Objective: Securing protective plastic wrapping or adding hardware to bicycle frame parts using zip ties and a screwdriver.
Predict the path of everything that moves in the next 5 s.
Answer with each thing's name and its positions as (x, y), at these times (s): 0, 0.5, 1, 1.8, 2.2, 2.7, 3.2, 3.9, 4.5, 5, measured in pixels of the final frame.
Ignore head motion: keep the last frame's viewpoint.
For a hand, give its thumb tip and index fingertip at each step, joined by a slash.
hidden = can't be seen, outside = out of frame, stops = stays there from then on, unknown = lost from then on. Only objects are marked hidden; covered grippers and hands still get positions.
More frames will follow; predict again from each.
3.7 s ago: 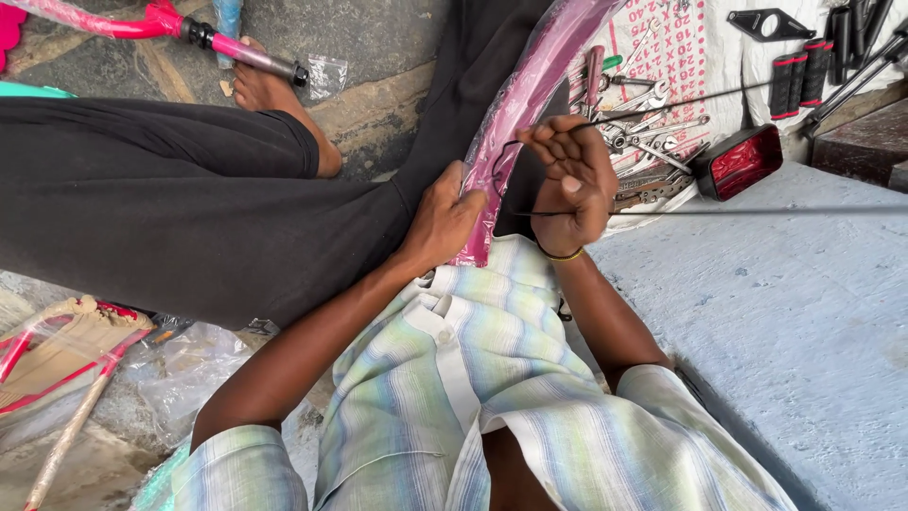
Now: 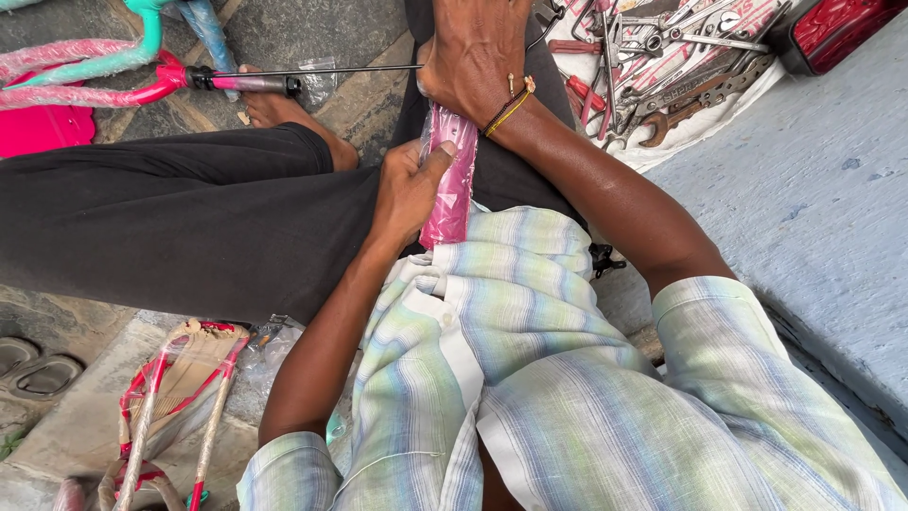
pink plastic-wrapped mudguard: (451, 159) (456, 158) (451, 144) (473, 51) (475, 29) (459, 30) (290, 53) (214, 39) outside (585, 24)
black wire mudguard stay: hidden hidden hidden (445, 162) (450, 160) (455, 154) (325, 136) (277, 136) (410, 138) (508, 148)
small silver nut: hidden hidden hidden hidden hidden hidden hidden hidden (491, 88) (585, 63)
left hand: (451, 147)/(452, 171) (449, 137)/(448, 171) (456, 167)/(459, 156) (469, 177)/(464, 149) (475, 184)/(469, 152) (468, 160)/(461, 152) (341, 150)/(336, 127) (293, 146)/(281, 119) (432, 153)/(429, 119) (512, 171)/(494, 162)

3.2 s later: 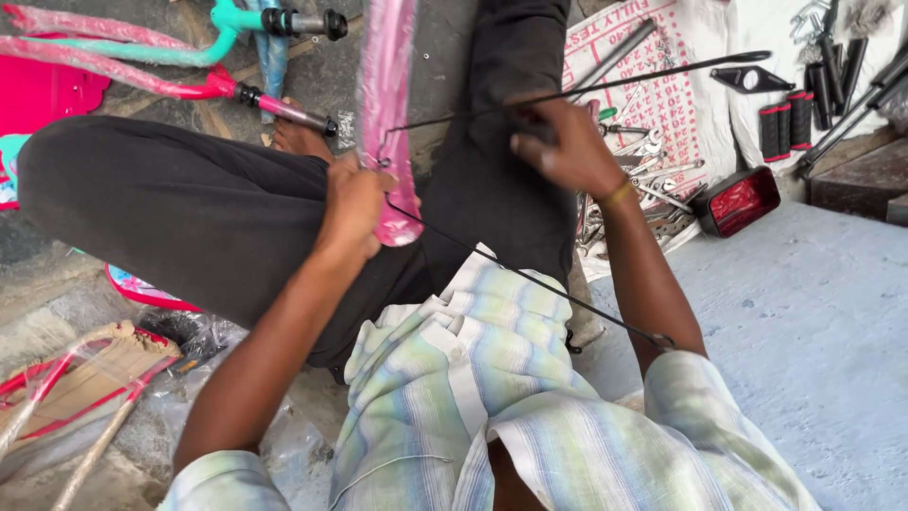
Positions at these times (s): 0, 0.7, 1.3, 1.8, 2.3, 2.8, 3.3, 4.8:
pink plastic-wrapped mudguard: (386, 92) (330, 59) (526, 96) (619, 155) (594, 140) (578, 133) stops
black wire mudguard stay: (384, 165) (347, 150) (478, 188) (547, 222) (528, 220) (514, 224) stops
small silver nut: hidden hidden (576, 170) (635, 177) (622, 175) (564, 201) (520, 220) hidden
left hand: (394, 181)/(396, 161) (359, 163)/(356, 138) (477, 207)/(483, 181) (534, 244)/(520, 232) (526, 238)/(524, 226) (519, 230)/(528, 211) (520, 234)/(522, 221) (524, 251)/(522, 221)
right hand: (516, 152)/(505, 109) (433, 57)/(431, 41) (607, 155)/(567, 171) (665, 172)/(625, 184) (648, 167)/(614, 180) (567, 167)/(569, 173) (529, 222)/(527, 212) (534, 212)/(539, 190)

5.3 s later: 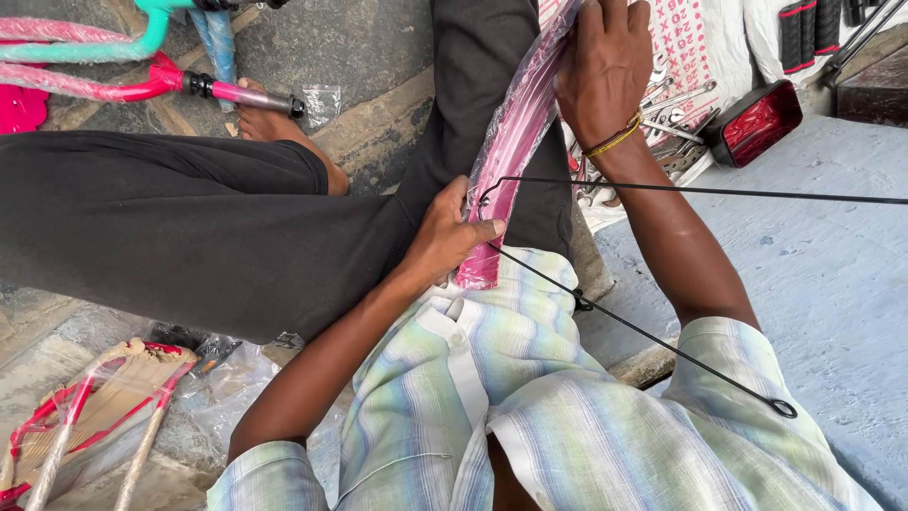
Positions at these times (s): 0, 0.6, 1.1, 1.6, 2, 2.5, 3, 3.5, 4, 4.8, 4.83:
left hand: (502, 223)/(497, 197) (500, 223)/(493, 196) (501, 229)/(494, 202) (501, 228)/(496, 199) (502, 229)/(494, 201) (496, 228)/(486, 207) (498, 229)/(482, 209) (504, 240)/(483, 209) (506, 241)/(487, 210) stops
right hand: (586, 44)/(587, 12) (511, 209)/(510, 201) (502, 214)/(494, 204) (496, 216)/(488, 203) (498, 218)/(488, 203) (490, 215)/(492, 200) (497, 217)/(490, 201) (497, 220)/(495, 204) (497, 217)/(496, 201) (505, 216)/(497, 206) (504, 215)/(496, 205)

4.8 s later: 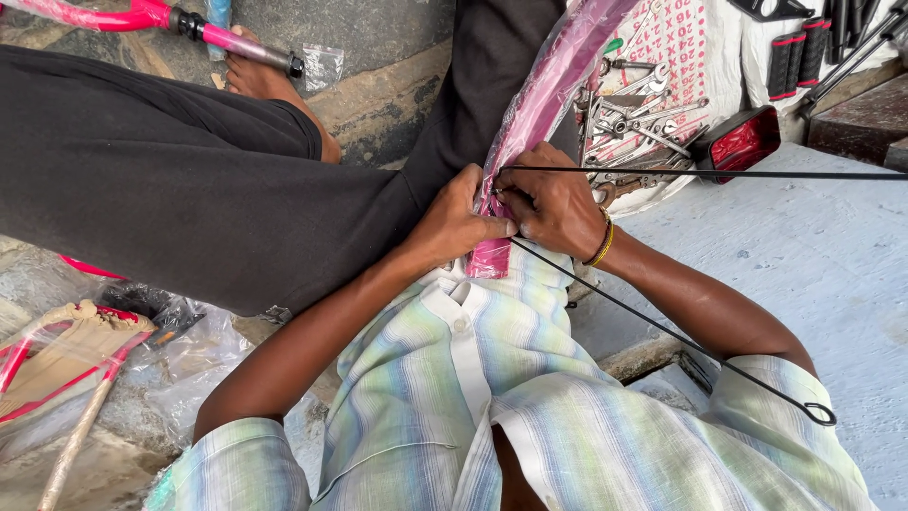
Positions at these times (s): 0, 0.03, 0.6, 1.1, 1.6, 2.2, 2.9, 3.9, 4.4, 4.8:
pink plastic-wrapped mudguard: (546, 94) (545, 93) (544, 92) (541, 88) (536, 90) (540, 91) (545, 85) (549, 47) (554, 49) (536, 89)
small silver nut: hidden hidden hidden hidden hidden (496, 186) hidden (522, 80) (499, 86) (512, 172)
left hand: (514, 226)/(496, 191) (514, 227)/(496, 192) (511, 224)/(493, 192) (510, 220)/(495, 188) (509, 220)/(496, 189) (509, 219)/(494, 189) (511, 219)/(498, 185) (516, 206)/(509, 179) (498, 188)/(498, 193) (494, 188)/(497, 183)
right hand: (511, 199)/(504, 187) (510, 198)/(504, 186) (503, 200)/(501, 185) (505, 197)/(505, 182) (502, 199)/(504, 188) (504, 196)/(506, 183) (504, 190)/(507, 178) (538, 78)/(522, 88) (515, 81)/(501, 91) (526, 164)/(522, 154)

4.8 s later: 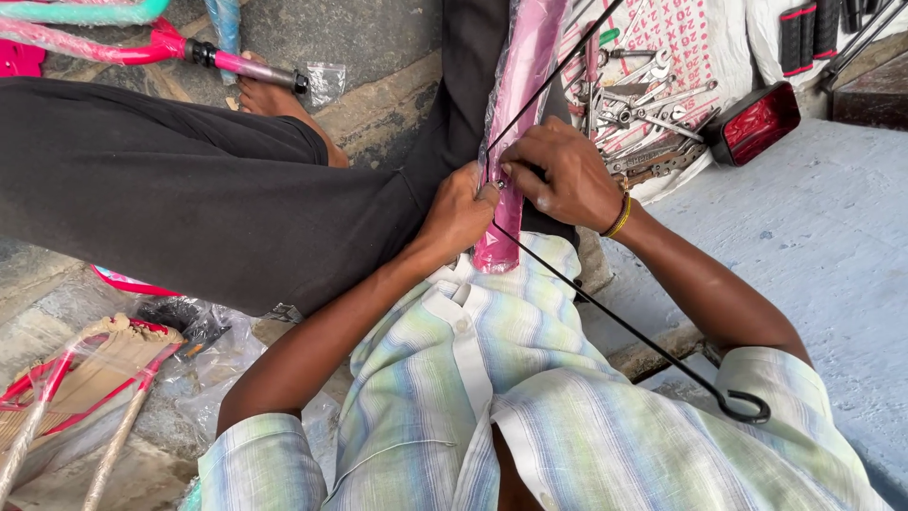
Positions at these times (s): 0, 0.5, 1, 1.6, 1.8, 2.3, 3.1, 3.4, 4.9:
pink plastic-wrapped mudguard: (521, 85) (517, 86) (519, 87) (519, 88) (515, 86) (516, 84) (522, 92) (522, 91) (515, 118)
small silver nut: (504, 169) (500, 183) hidden hidden hidden hidden hidden hidden (566, 116)
left hand: (490, 187)/(494, 182) (490, 187)/(490, 190) (491, 190)/(484, 190) (490, 193)/(491, 189) (490, 194)/(495, 188) (489, 197)/(496, 189) (493, 197)/(489, 191) (494, 197)/(495, 187) (490, 199)/(479, 199)
right hand: (516, 160)/(512, 150) (511, 190)/(507, 179) (510, 195)/(505, 179) (514, 205)/(506, 182) (514, 207)/(506, 182) (513, 203)/(516, 184) (512, 205)/(508, 185) (512, 201)/(512, 187) (580, 110)/(575, 109)

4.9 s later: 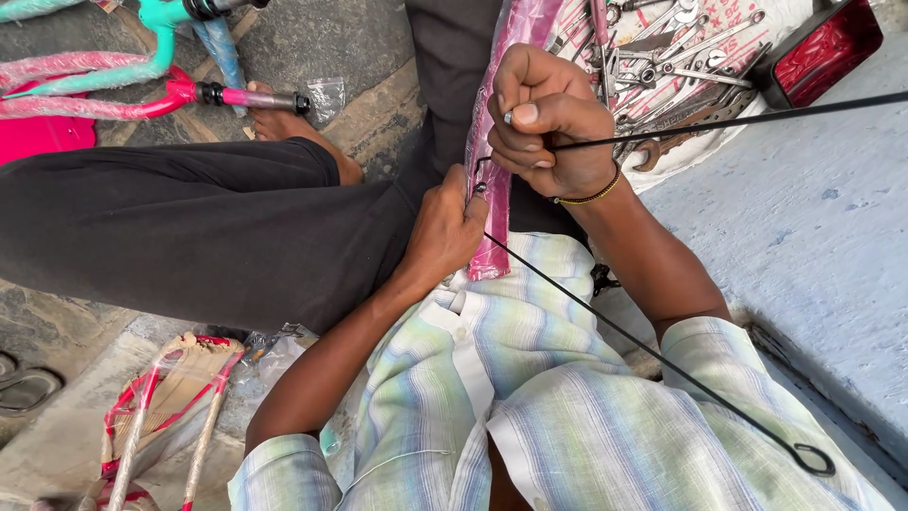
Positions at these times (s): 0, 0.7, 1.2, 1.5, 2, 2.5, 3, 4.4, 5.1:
pink plastic-wrapped mudguard: (487, 106) (504, 84) (503, 82) (502, 82) (501, 85) (498, 85) (498, 85) (505, 48) (483, 82)
small silver nut: (508, 118) (478, 179) hidden hidden hidden hidden hidden (461, 123) (532, 66)
right hand: (522, 107)/(516, 108) (496, 183)/(490, 175) (493, 198)/(485, 180) (490, 204)/(479, 182) (499, 209)/(481, 182) (492, 207)/(483, 185) (488, 206)/(484, 186) (476, 105)/(469, 130) (550, 55)/(534, 81)

